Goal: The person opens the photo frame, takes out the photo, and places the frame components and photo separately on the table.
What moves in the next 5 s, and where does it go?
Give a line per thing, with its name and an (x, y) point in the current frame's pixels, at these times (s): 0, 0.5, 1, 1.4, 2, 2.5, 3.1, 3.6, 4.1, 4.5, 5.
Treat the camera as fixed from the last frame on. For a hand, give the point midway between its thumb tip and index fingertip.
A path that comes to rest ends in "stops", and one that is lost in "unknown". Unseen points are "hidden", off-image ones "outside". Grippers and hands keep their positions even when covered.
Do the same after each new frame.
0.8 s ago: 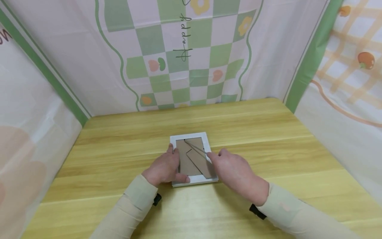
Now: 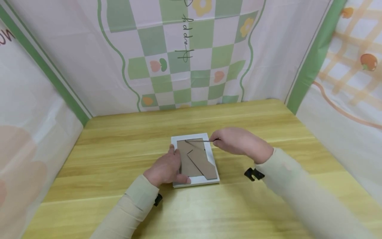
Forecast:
black-handled screwdriver: (211, 141) (212, 144) (210, 148) (210, 148) (209, 136) (207, 128) (209, 131) (209, 136) (209, 134) (208, 129) (207, 123)
right hand: (219, 142) (222, 144) (221, 152) (220, 151) (218, 137) (217, 127) (219, 130) (220, 138) (219, 134) (219, 129) (217, 122)

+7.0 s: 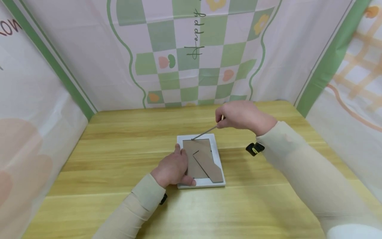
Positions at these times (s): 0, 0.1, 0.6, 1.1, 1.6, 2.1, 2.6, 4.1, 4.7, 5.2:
white photo frame with brown backing: (201, 161) (200, 161) (200, 161) (201, 161) (200, 160) (198, 158) (196, 156) stops
black-handled screwdriver: (216, 127) (216, 125) (214, 120) (219, 125) (220, 128) (218, 129) (216, 130) (221, 135) (221, 137) (221, 138)
left hand: (198, 166) (198, 166) (198, 166) (197, 166) (197, 166) (196, 165) (198, 172) (188, 153) (188, 159) (190, 166)
right hand: (227, 127) (226, 125) (225, 119) (229, 126) (235, 134) (230, 134) (228, 136) (234, 141) stops

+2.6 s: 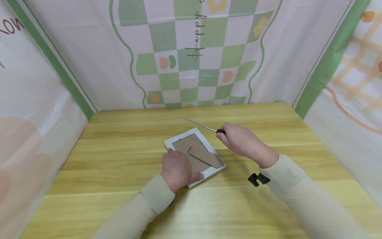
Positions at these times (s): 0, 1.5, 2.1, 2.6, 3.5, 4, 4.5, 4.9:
black-handled screwdriver: (216, 131) (221, 135) (220, 137) (221, 138) (222, 141) (221, 142) (222, 143) (220, 149)
left hand: (197, 172) (188, 153) (188, 159) (189, 166) (193, 174) (194, 175) (189, 161) (188, 162)
right hand: (228, 136) (233, 141) (232, 142) (232, 144) (232, 145) (232, 146) (233, 147) (229, 151)

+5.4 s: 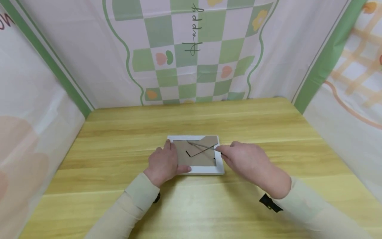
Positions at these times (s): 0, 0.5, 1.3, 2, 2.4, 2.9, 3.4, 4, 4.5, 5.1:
black-handled screwdriver: (218, 150) (216, 152) (212, 159) (214, 133) (216, 136) (217, 150) (214, 153) (213, 154) (214, 147) (213, 132)
right hand: (227, 153) (225, 156) (224, 160) (222, 134) (225, 136) (229, 153) (230, 156) (228, 156) (226, 150) (222, 133)

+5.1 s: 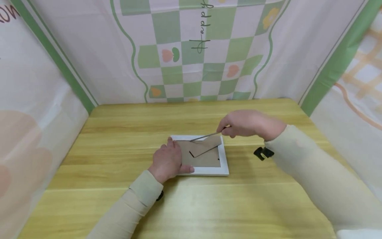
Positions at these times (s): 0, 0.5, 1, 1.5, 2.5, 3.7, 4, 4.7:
black-handled screwdriver: (218, 133) (217, 125) (224, 132) (221, 144) (219, 135) (217, 125) (219, 129) (224, 128)
right hand: (227, 133) (228, 126) (233, 135) (230, 146) (227, 137) (227, 124) (229, 130) (234, 130)

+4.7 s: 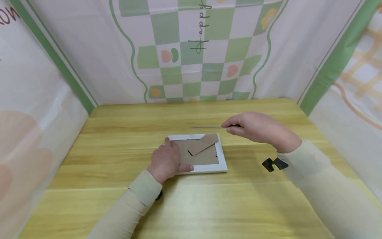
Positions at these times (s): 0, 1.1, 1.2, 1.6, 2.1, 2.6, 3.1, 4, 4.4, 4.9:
black-handled screwdriver: (223, 127) (222, 133) (223, 133) (224, 133) (224, 135) (224, 136) (225, 137) stops
left hand: (190, 156) (190, 157) (189, 158) (188, 155) (187, 156) (189, 159) (188, 164) (186, 168) (188, 173) (193, 178)
right hand: (233, 130) (231, 135) (231, 135) (233, 136) (233, 137) (233, 138) (234, 139) (234, 141) stops

